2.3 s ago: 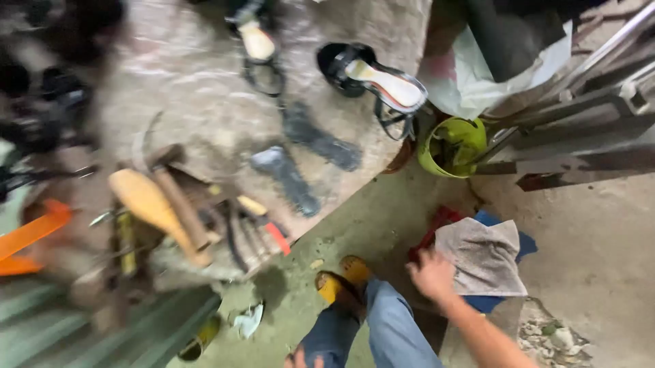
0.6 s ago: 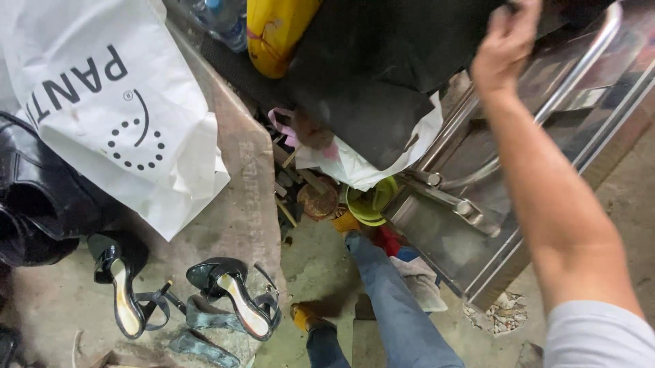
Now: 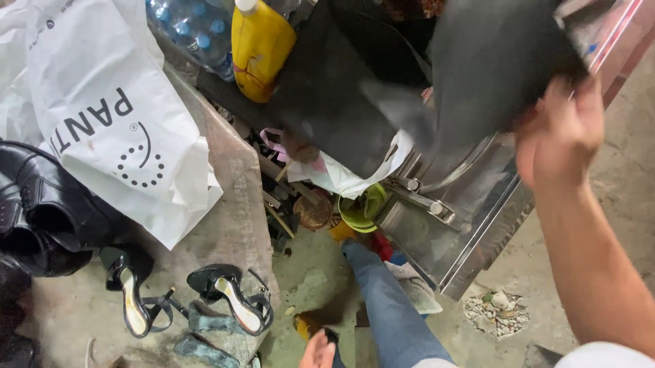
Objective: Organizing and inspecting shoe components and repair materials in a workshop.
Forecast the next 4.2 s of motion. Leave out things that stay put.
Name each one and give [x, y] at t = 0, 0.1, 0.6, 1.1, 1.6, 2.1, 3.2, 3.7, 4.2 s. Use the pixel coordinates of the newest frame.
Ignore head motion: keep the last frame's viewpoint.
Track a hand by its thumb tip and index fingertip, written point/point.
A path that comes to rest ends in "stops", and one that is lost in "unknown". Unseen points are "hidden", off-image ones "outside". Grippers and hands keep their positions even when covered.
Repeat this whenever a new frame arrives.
small black rubber sheet: [491, 66] [447, 167] [327, 332] outside outside outside outside outside outside
left hand: [334, 333]/[323, 324] [340, 329]/[324, 309] outside outside outside outside outside outside outside
right hand: [548, 86]/[556, 66] [501, 174]/[502, 157] outside/[318, 362] outside outside outside outside outside outside

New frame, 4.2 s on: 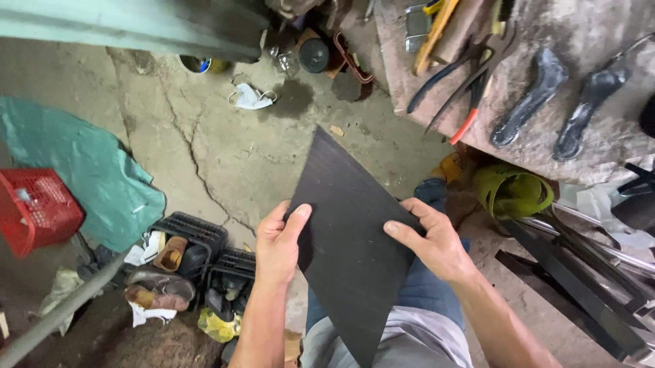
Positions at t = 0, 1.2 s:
small black rubber sheet: [348, 240] [389, 238]
left hand: [309, 205]/[312, 208] [312, 203]/[291, 192]
right hand: [380, 231]/[381, 213] [454, 217]/[446, 226]

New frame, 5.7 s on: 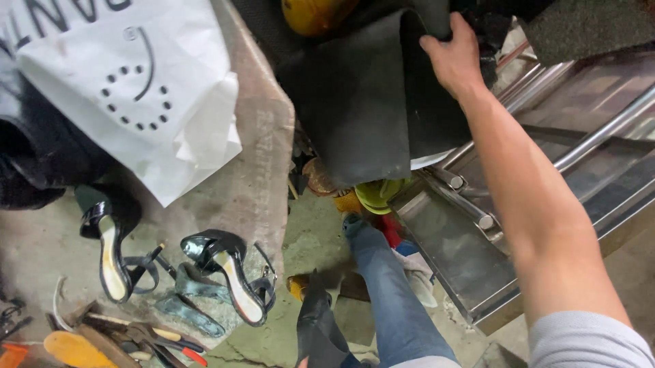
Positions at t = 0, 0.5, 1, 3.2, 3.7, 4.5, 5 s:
small black rubber sheet: hidden [330, 332] outside hidden outside outside outside
large black rubber sheet: [374, 107] [346, 235] [292, 362] outside outside outside outside
right hand: [426, 38]/[436, 29] [387, 270]/[379, 262] outside outside/[258, 359] outside outside outside

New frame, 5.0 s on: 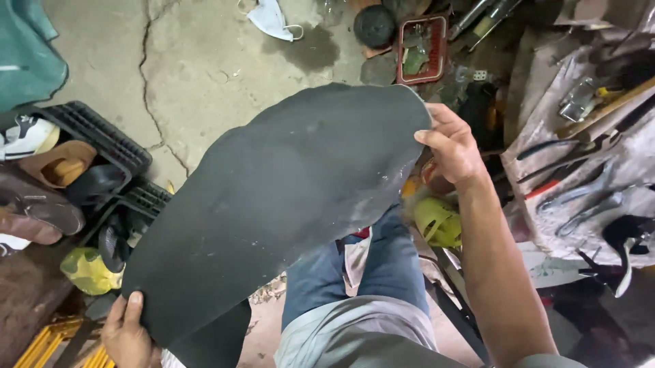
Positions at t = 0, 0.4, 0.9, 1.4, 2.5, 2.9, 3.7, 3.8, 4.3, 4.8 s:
small black rubber sheet: [215, 337] [220, 355] [209, 329] [242, 339] [272, 349] [234, 320] [227, 323] [231, 316] [264, 288] [272, 316]
large black rubber sheet: [281, 199] [270, 223] [261, 227] [234, 236] [277, 201] [336, 191] [339, 135] [357, 130] [421, 172] [425, 180]
left hand: [135, 294]/[135, 295] [141, 297]/[119, 294] [273, 304]/[293, 268] [318, 305]/[325, 273] [214, 283]/[210, 259] [154, 269]/[143, 250] [233, 268]/[229, 241] [241, 266]/[234, 236] [290, 233]/[274, 209] [260, 242]/[273, 236]
right hand: [418, 135]/[418, 111] [417, 158]/[416, 133] [363, 176]/[363, 162] [295, 234]/[291, 189] [370, 191]/[374, 181] [371, 227]/[369, 211] [374, 220]/[386, 232] [367, 230]/[375, 226] [401, 276]/[397, 276] [428, 289]/[435, 303]

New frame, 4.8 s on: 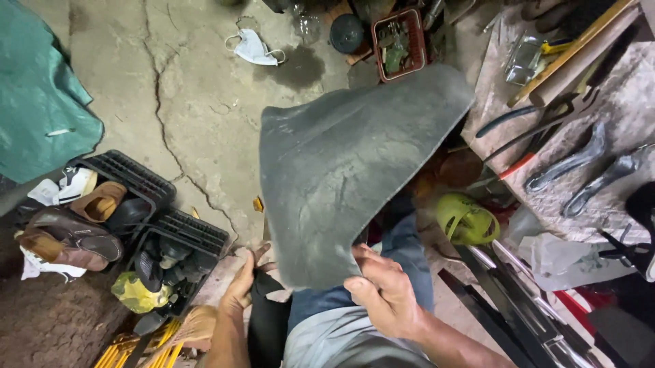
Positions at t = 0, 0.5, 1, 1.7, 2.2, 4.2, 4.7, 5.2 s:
small black rubber sheet: [268, 322] [253, 287] [181, 275] [223, 254] [278, 253] hidden hidden hidden
large black rubber sheet: [348, 169] [324, 164] [236, 211] [355, 186] [397, 205] hidden hidden [388, 220]
left hand: [250, 250]/[269, 245] [192, 231]/[164, 208] [256, 296]/[252, 275] [238, 245]/[229, 221] [284, 232]/[274, 219] unknown
right hand: [354, 277]/[372, 293] [384, 233]/[383, 224] [308, 220]/[288, 180] [354, 226]/[356, 208] [413, 247]/[399, 211] [641, 262]/[633, 255] [596, 264]/[592, 271] [483, 247]/[479, 232]

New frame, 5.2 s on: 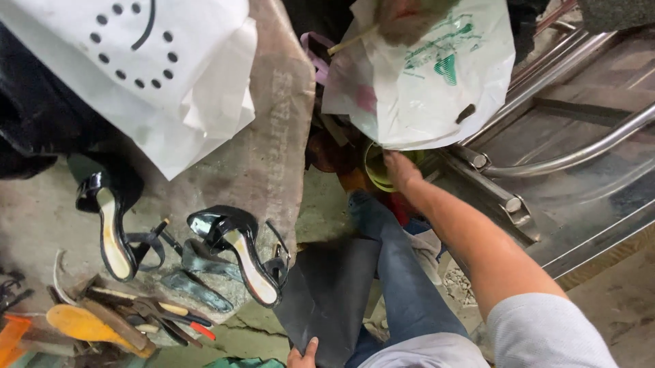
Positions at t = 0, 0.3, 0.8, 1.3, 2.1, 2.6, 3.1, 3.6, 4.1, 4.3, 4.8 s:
small black rubber sheet: hidden hidden [311, 363] [332, 361] [309, 343] [294, 331] outside outside outside outside outside
large black rubber sheet: [325, 296] [323, 292] [300, 302] [254, 338] [395, 204] [444, 39] [429, 109] stops
left hand: [314, 336]/[310, 344] [315, 330]/[312, 338] [290, 328]/[290, 336] [310, 335]/[314, 358] unknown
right hand: [407, 177]/[392, 170] [423, 163]/[411, 159] [338, 233]/[359, 207] [299, 323]/[304, 310] [464, 225]/[467, 196] [441, 178]/[464, 169] outside/[302, 362] outside outside outside outside

